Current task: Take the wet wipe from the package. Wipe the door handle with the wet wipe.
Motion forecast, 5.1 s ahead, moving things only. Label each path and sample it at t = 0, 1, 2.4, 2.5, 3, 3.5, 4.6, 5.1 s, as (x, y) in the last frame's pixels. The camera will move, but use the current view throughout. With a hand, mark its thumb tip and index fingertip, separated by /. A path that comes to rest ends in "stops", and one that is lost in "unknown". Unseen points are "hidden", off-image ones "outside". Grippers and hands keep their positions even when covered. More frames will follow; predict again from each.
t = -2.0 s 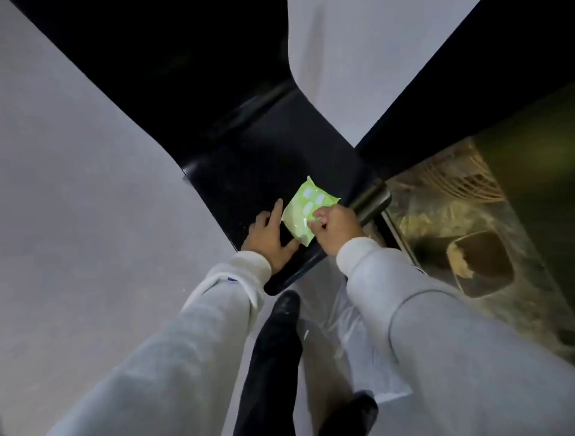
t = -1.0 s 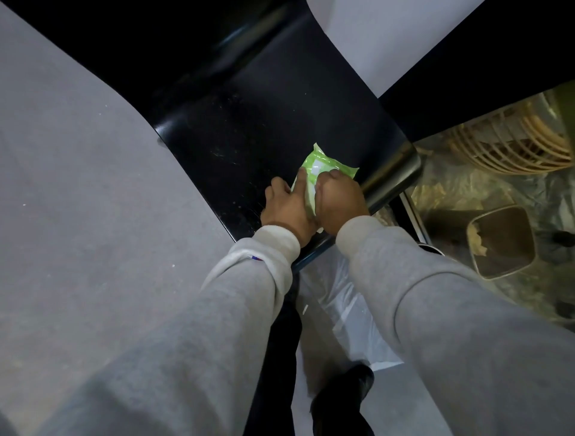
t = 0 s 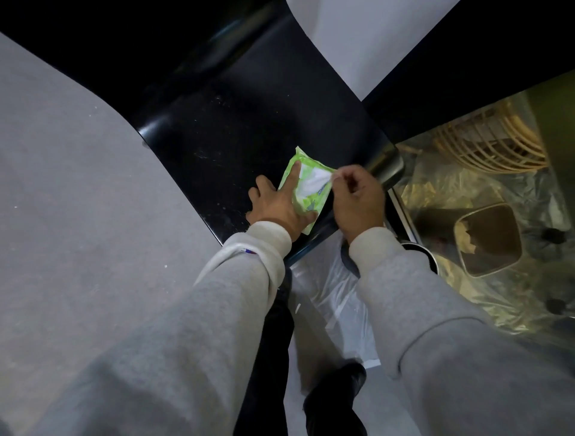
green wet wipe package: (307, 187) (308, 207) (354, 256) stops
white wet wipe: (315, 181) (461, 252) outside outside outside outside hidden hidden
left hand: (318, 212)/(296, 164) (354, 207)/(341, 202) outside outside outside outside unknown
right hand: (333, 180)/(328, 184) (516, 240)/(486, 223) outside outside unknown

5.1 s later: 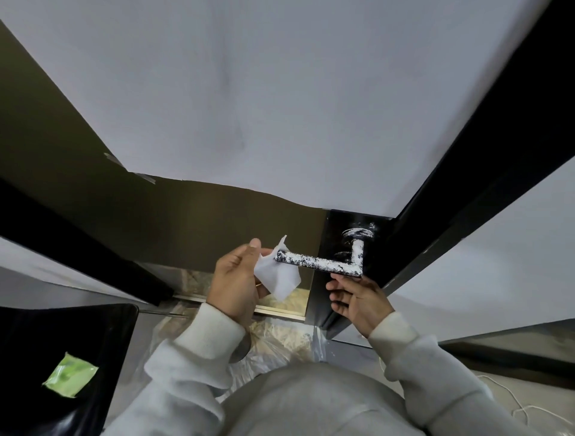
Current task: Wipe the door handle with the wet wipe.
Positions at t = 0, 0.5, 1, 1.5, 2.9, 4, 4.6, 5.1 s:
white wet wipe: (278, 271) (288, 271) (285, 269) (288, 259) (283, 271) (282, 268) (289, 267) (287, 269)
left hand: (255, 241)/(273, 256) (285, 249)/(287, 239) (286, 242)/(285, 242) (280, 241)/(291, 240) (275, 249)/(284, 248) (286, 239)/(292, 250) (300, 240)/(300, 246) (284, 254)/(291, 249)
right hand: (334, 277)/(331, 274) (338, 280)/(331, 281) (369, 257)/(356, 269) (370, 254)/(357, 262) (373, 259)/(357, 266) stops

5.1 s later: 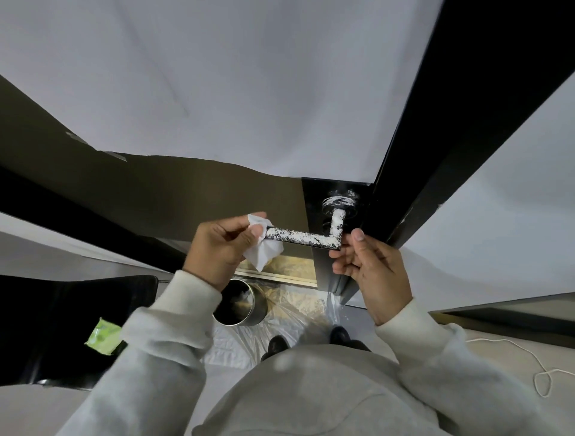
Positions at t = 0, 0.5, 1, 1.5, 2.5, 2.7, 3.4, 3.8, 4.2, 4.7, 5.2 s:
white wet wipe: (262, 244) (258, 245) (262, 247) (269, 233) (269, 239) (265, 235) (260, 239) (263, 240) (261, 223) (256, 226) (270, 236)
left hand: (258, 228)/(266, 223) (253, 231)/(260, 225) (258, 237)/(253, 231) (258, 228)/(256, 215) (267, 220)/(266, 214) (265, 213)/(269, 213) (248, 223)/(265, 220) (245, 224)/(262, 219) (257, 210)/(266, 216) (250, 210)/(263, 218) (277, 220)/(280, 221)
right hand: (354, 230)/(338, 239) (352, 233)/(338, 248) (349, 234)/(334, 251) (351, 236)/(335, 251) (351, 236)/(335, 251) (354, 237)/(336, 250) (350, 236)/(335, 250) (350, 237)/(334, 249) (355, 238)/(335, 251) stops

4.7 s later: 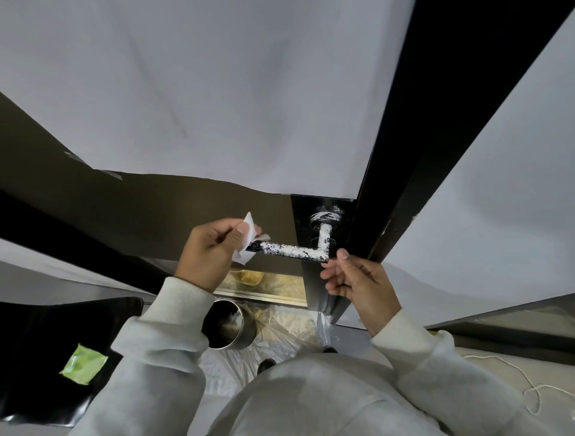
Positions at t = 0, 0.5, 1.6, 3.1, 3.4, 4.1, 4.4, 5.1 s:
white wet wipe: (248, 240) (262, 250) (242, 247) (266, 256) (260, 252) stops
left hand: (243, 225)/(255, 232) (268, 234)/(271, 235) (235, 233)/(247, 236) (259, 244)/(266, 262) (246, 237)/(260, 249) (258, 258)/(261, 237) (254, 264)/(263, 238) (260, 255)/(262, 238)
right hand: (339, 251)/(323, 264) (343, 254)/(325, 267) (336, 246)/(322, 263) (340, 261)/(320, 275) (340, 261)/(321, 277) (348, 257)/(328, 273) stops

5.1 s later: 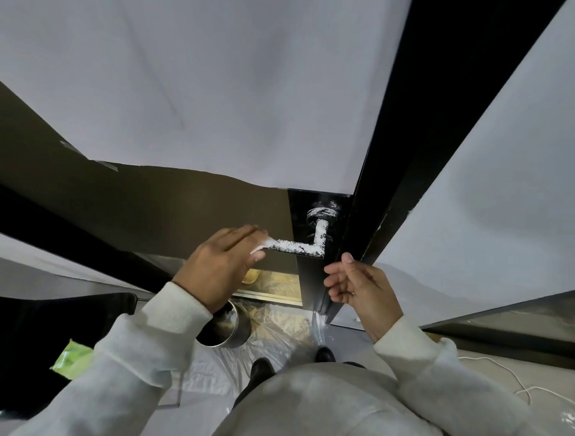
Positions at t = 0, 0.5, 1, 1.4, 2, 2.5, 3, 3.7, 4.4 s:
white wet wipe: (261, 245) (265, 241) (258, 238) (257, 232) (265, 238) (256, 250) (260, 250) (267, 269) (281, 250)
left hand: (259, 248)/(261, 232) (259, 249)/(265, 232) (260, 259)/(265, 240) (262, 250)/(263, 233) (257, 248)/(266, 233) (271, 236)/(274, 233) (273, 238)/(272, 233) (256, 272)/(273, 255) (274, 244)/(280, 253)
right hand: (346, 254)/(325, 271) (345, 255)/(322, 268) (334, 250)/(329, 237) (333, 249)/(328, 240) (333, 252)/(329, 239) (334, 249)/(327, 241) (333, 246)/(326, 242) (335, 245)/(323, 245) (341, 249)/(326, 248)

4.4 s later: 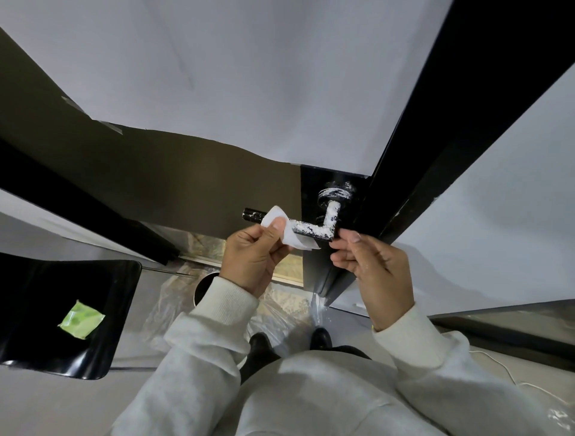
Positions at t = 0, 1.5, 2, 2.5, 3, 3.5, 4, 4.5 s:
white wet wipe: (287, 229) (263, 253) (289, 250) (303, 240) (302, 237) (297, 237) (286, 246) (292, 241)
left hand: (281, 223)/(287, 233) (239, 224)/(253, 231) (285, 243)/(289, 236) (287, 231)/(304, 233) (296, 220)/(305, 231) (299, 230)/(296, 219) (288, 221)/(288, 238) (285, 209)/(286, 230)
right hand: (352, 233)/(336, 231) (355, 236)/(341, 233) (356, 240)/(339, 240) (354, 242)/(336, 246) (353, 240)/(336, 248) (353, 240)/(336, 248) (359, 239)/(340, 249) (346, 241)/(329, 252)

